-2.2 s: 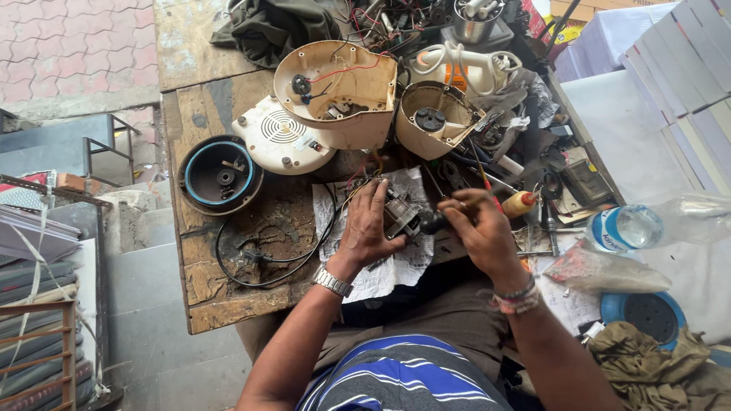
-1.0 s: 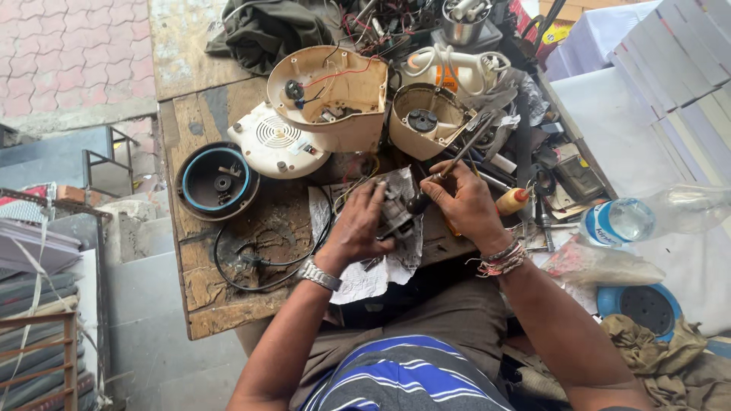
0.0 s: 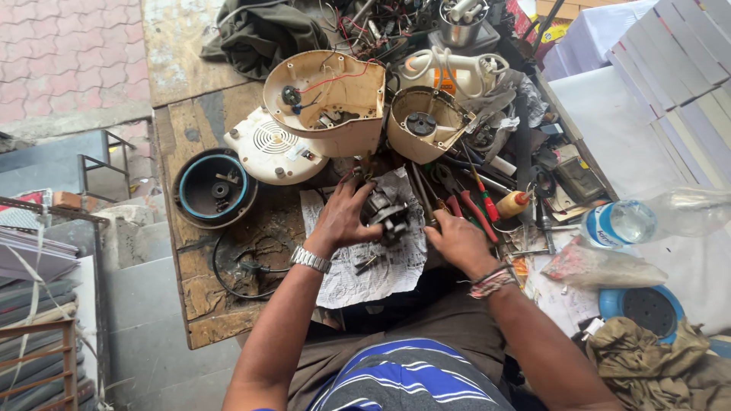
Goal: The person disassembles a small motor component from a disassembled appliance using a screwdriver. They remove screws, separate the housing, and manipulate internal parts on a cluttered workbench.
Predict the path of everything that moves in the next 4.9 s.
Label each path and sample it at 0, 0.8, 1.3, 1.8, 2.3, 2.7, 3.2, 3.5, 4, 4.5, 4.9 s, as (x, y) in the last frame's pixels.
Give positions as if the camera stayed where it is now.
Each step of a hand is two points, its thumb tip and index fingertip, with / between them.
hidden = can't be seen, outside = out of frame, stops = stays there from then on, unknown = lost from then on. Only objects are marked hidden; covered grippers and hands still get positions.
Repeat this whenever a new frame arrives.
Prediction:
round metal motor end bracket: (392, 219) (394, 222) (384, 203) (391, 203) (388, 205) (388, 205) (389, 205) (388, 204) (386, 204) (390, 203) (405, 207)
left hand: (379, 228)/(370, 182) (364, 220)/(399, 190) (378, 223)/(378, 175) (376, 225)/(378, 174) (376, 225)/(379, 174) (373, 224)/(378, 173) (378, 223)/(377, 174) (377, 223)/(378, 174) (377, 223)/(378, 174) (377, 220)/(376, 173) (374, 218)/(374, 171)
right hand: (425, 227)/(438, 216) (381, 252)/(411, 212) (391, 225)/(398, 186) (393, 222)/(401, 183) (393, 224)/(399, 186) (392, 226)/(399, 188) (384, 224)/(407, 186) (387, 225)/(406, 177) (393, 222)/(395, 182) (386, 223)/(408, 184) (400, 229)/(428, 194)

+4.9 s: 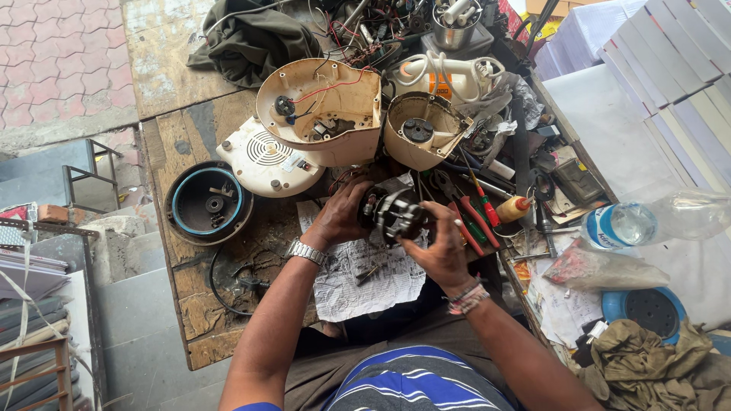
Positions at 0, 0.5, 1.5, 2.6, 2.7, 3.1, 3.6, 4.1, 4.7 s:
round metal motor end bracket: (402, 217) (404, 268) (410, 259) (368, 273) (371, 268) stops
brown sandpaper piece: hidden hidden hidden hidden hidden hidden (536, 146) (559, 134) (409, 199)
left hand: (372, 229)/(370, 182) (371, 222)/(361, 175) (378, 216)/(374, 183) (389, 222)/(377, 177) (389, 222)/(374, 177) (389, 223)/(372, 177) (387, 220)/(369, 177) (385, 221)/(370, 175) (383, 224)/(372, 177)
right hand: (398, 240)/(425, 204) (410, 289)/(409, 251) (428, 250)/(438, 238) (375, 287)/(369, 252) (378, 289)/(377, 255) (458, 252)/(458, 251) (532, 145)/(534, 142) (563, 139)/(574, 137) (418, 201)/(408, 200)

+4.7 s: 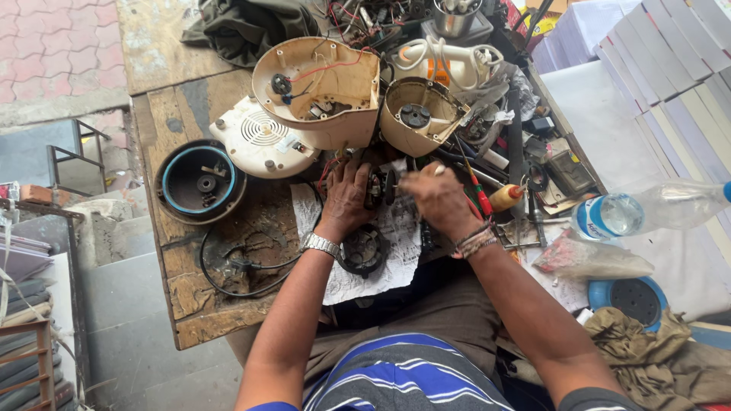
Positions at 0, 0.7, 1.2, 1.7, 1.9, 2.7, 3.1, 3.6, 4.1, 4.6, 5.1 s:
brown sandpaper piece: (404, 185) (401, 183) (406, 180) (444, 197) (443, 203) (400, 186) (404, 188) (403, 187) (401, 185) (406, 198) (404, 200)
right hand: (414, 187)/(404, 186) (423, 199)/(405, 191) (424, 196)/(407, 190) (453, 192)/(451, 176) (448, 206)/(453, 181) (400, 201)/(402, 196) (403, 196)/(407, 181) (401, 192)/(406, 192) (401, 192)/(408, 193) (394, 186)/(404, 195) (395, 183)/(394, 193)

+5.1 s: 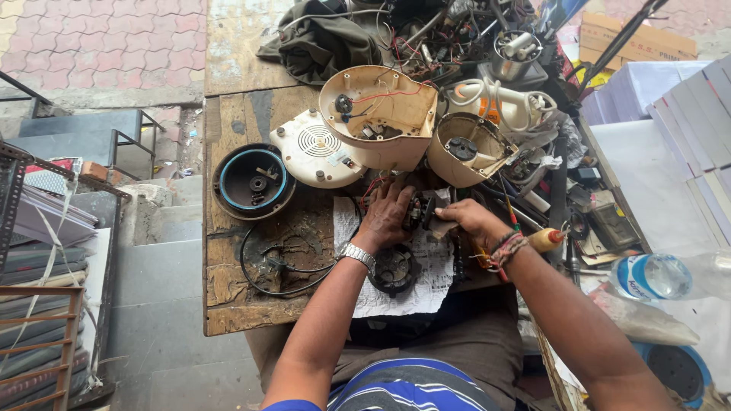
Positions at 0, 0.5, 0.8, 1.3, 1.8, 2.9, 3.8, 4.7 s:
brown sandpaper piece: (441, 225) (443, 228) (441, 219) (443, 222) (444, 228) (443, 225) (433, 257) (433, 257)
right hand: (435, 208)/(432, 218) (437, 212)/(443, 218) (441, 223)/(456, 225) (441, 222)/(453, 222) (439, 220)/(452, 224) (437, 209)/(445, 223) (443, 239)/(464, 227) (425, 243)/(451, 207)

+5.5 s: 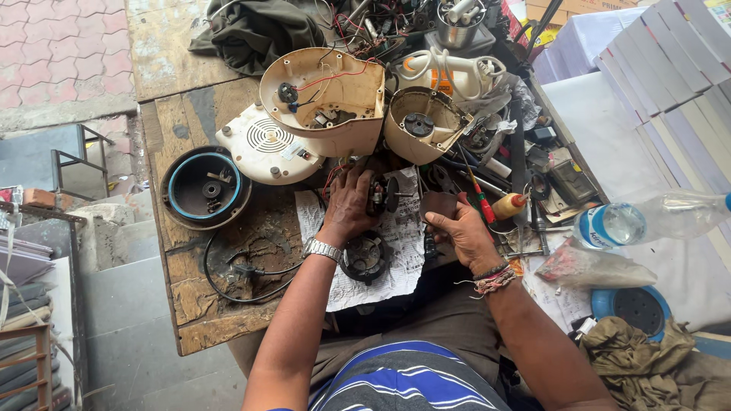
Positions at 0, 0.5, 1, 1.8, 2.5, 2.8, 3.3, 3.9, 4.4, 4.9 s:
brown sandpaper piece: (437, 207) (407, 193) (404, 175) (407, 180) (409, 180) (409, 179) (408, 179) (421, 204) (413, 189) (404, 184)
right hand: (430, 215)/(431, 209) (412, 197)/(413, 189) (416, 202)/(403, 183) (411, 206)/(402, 183) (417, 206)/(407, 183) (414, 205)/(406, 182) (413, 209)/(404, 186) (434, 221)/(418, 205) (425, 200)/(408, 189) (416, 208)/(404, 197)

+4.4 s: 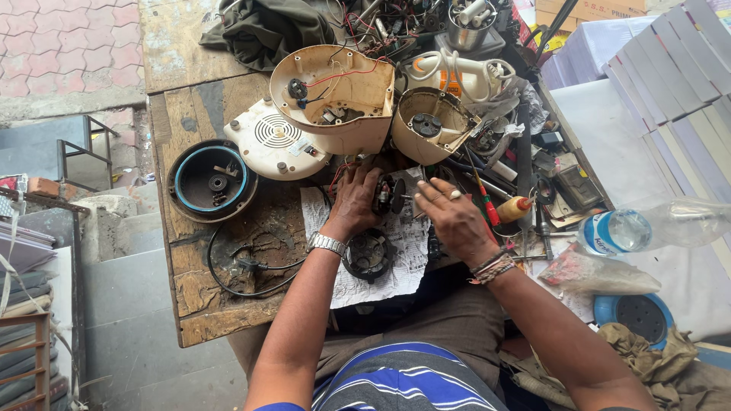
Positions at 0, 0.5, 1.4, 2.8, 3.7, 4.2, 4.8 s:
brown sandpaper piece: (420, 192) (412, 186) (429, 194) (413, 191) (411, 199) (411, 199) (441, 200)
right hand: (432, 203)/(416, 192) (423, 211)/(411, 199) (425, 198)/(418, 189) (416, 199)/(420, 203) (404, 201)/(412, 199) (410, 203)/(417, 198) (437, 183)/(441, 198)

